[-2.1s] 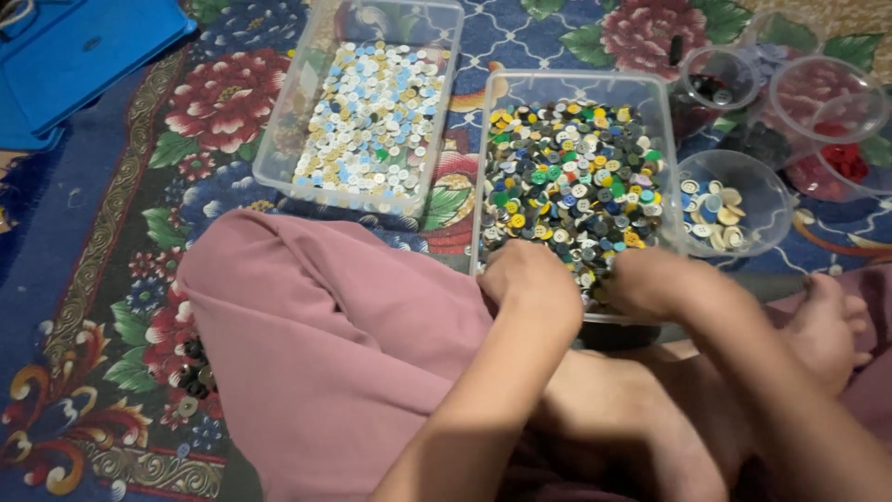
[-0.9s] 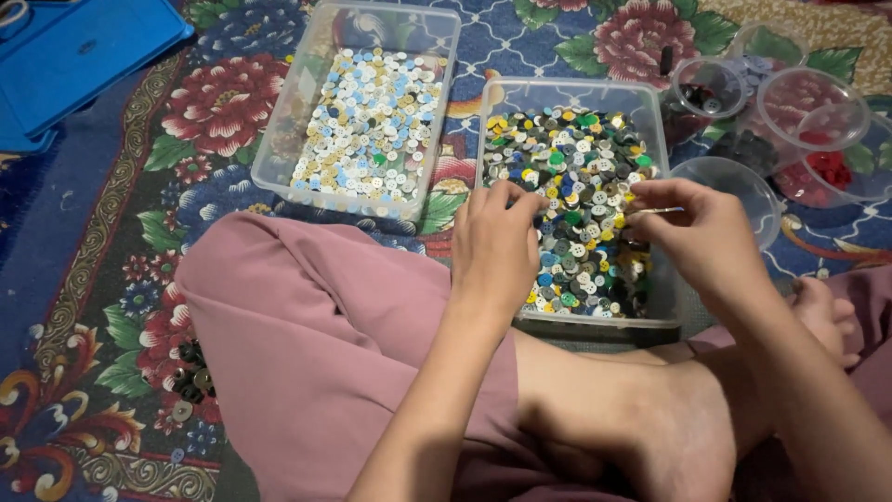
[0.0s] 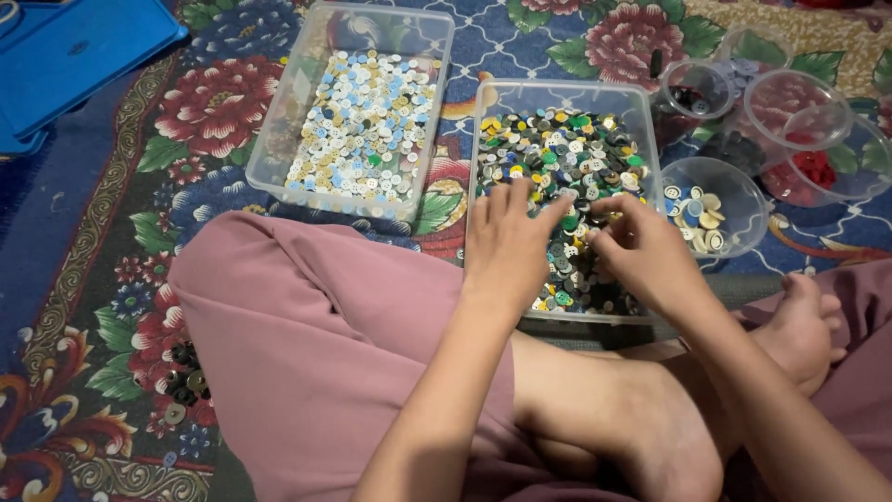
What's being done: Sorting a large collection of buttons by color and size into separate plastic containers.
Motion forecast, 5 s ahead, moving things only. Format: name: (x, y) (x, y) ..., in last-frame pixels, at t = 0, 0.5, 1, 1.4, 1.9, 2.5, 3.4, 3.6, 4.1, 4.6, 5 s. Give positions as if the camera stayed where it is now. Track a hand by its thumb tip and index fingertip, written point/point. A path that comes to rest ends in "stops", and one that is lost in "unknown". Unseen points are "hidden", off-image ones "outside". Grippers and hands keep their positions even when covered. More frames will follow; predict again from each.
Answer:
left hand: (527, 236)/(562, 205) (532, 239)/(552, 206) (541, 232)/(555, 212) (541, 239)/(553, 219) (529, 229)/(524, 182) (505, 219)/(506, 179) (496, 218)/(509, 186) (489, 219)/(505, 184) (488, 226)/(497, 199) (504, 251)/(503, 245) (515, 241)/(508, 232)
right hand: (593, 243)/(587, 216) (574, 228)/(579, 218) (625, 191)/(621, 194) (589, 237)/(583, 219) (717, 184)/(741, 177) (566, 209)/(587, 165) (592, 186)/(603, 144) (566, 186)/(569, 144) (628, 266)/(580, 260) (637, 229)/(635, 202) (597, 222)/(619, 177)

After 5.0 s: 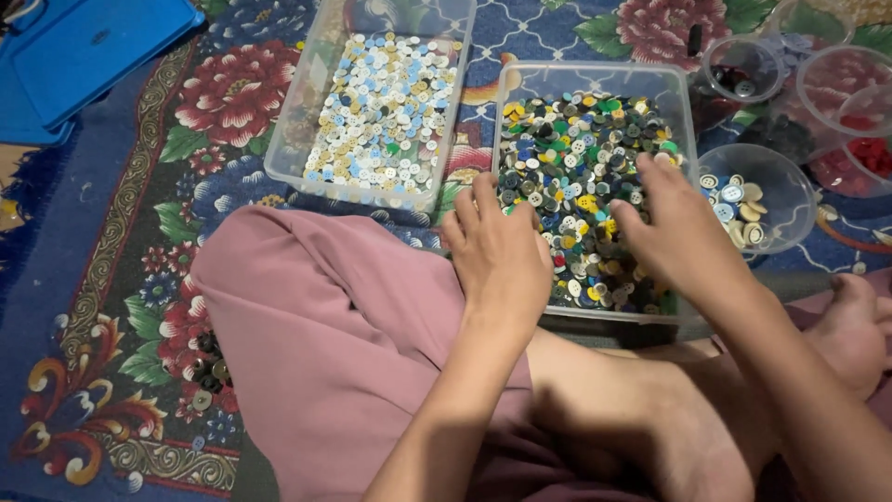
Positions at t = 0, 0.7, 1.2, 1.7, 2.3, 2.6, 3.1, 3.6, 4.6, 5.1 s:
left hand: (532, 235)/(525, 226) (527, 225)/(532, 215) (537, 236)/(548, 198) (536, 245)/(535, 166) (540, 235)/(526, 163) (561, 244)/(579, 197) (535, 222)/(539, 162) (582, 193)/(574, 164) (544, 208)/(568, 185) (515, 183)/(530, 139)
right hand: (619, 214)/(644, 165) (597, 228)/(586, 204) (548, 243)/(532, 236) (590, 202)/(636, 173) (604, 228)/(584, 212) (631, 226)/(626, 197) (633, 226)/(635, 188) (637, 226)/(635, 189) (640, 218)/(620, 192) (573, 127)/(598, 91)

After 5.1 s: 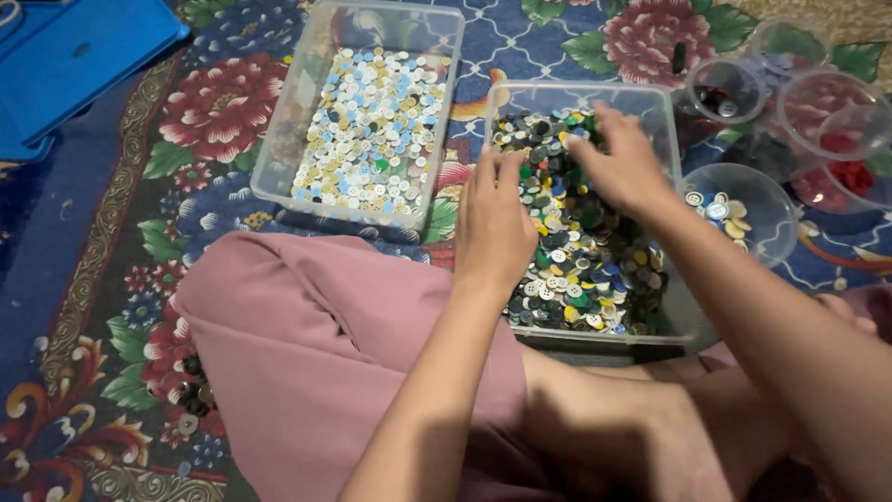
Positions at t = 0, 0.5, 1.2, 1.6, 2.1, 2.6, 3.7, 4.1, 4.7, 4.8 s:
left hand: (507, 203)/(522, 159) (504, 208)/(520, 160) (503, 210)/(522, 166) (504, 218)/(523, 170) (498, 210)/(524, 174) (501, 212)/(519, 175) (546, 196)/(554, 165) (572, 201)/(572, 178) (575, 221)/(571, 183) (549, 222)/(536, 183)
right hand: (564, 145)/(588, 109) (539, 253)/(521, 237) (544, 187)/(553, 171) (546, 261)/(523, 245) (632, 235)/(636, 221) (636, 201)/(632, 192) (751, 189)/(777, 159) (719, 192)/(727, 161) (708, 192)/(715, 178) (762, 186)/(776, 165)

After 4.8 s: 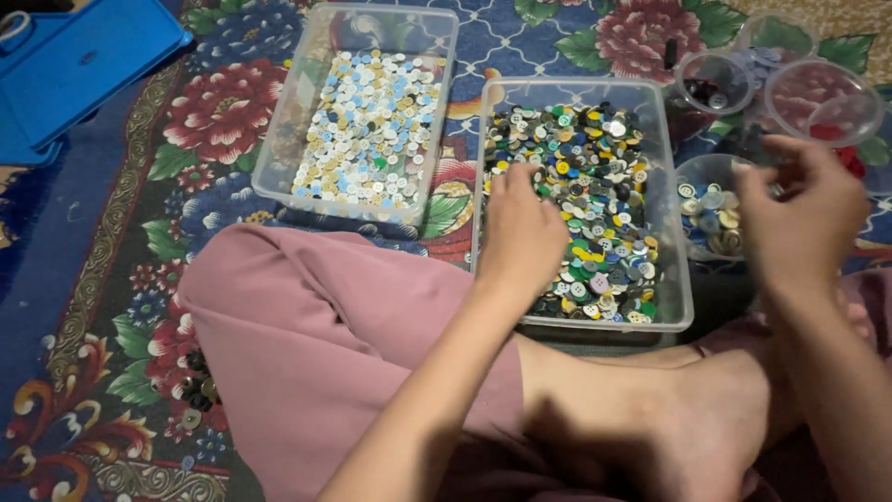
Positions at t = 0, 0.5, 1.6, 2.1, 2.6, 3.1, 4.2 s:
left hand: (542, 209)/(530, 172) (535, 242)/(517, 216) (535, 179)/(532, 155) (523, 217)/(515, 211) (527, 251)/(515, 237) (558, 248)/(508, 232) (516, 212)/(521, 179)
right hand: (749, 170)/(762, 149) (680, 194)/(669, 191) (669, 189)/(646, 163) (630, 234)/(618, 225) (695, 208)/(680, 208) (595, 264)/(639, 276) (675, 198)/(647, 180)

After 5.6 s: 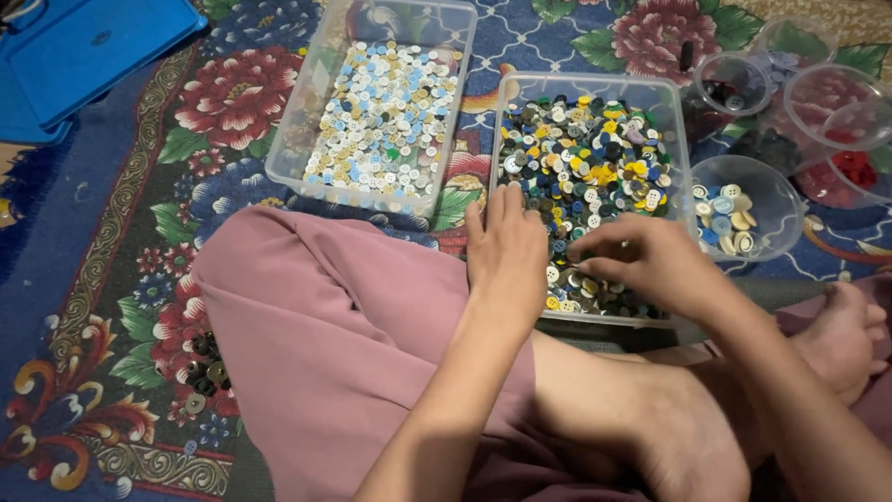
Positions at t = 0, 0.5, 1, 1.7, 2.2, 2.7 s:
left hand: (523, 251)/(525, 228) (521, 251)/(524, 227) (533, 238)/(530, 217) (532, 234)/(528, 214) (533, 232)/(530, 219) (535, 228)/(533, 216)
right hand: (590, 265)/(578, 251) (578, 279)/(588, 276) (734, 198)/(755, 184) (708, 107)/(703, 109) (589, 176)/(586, 159) (630, 191)/(614, 178)

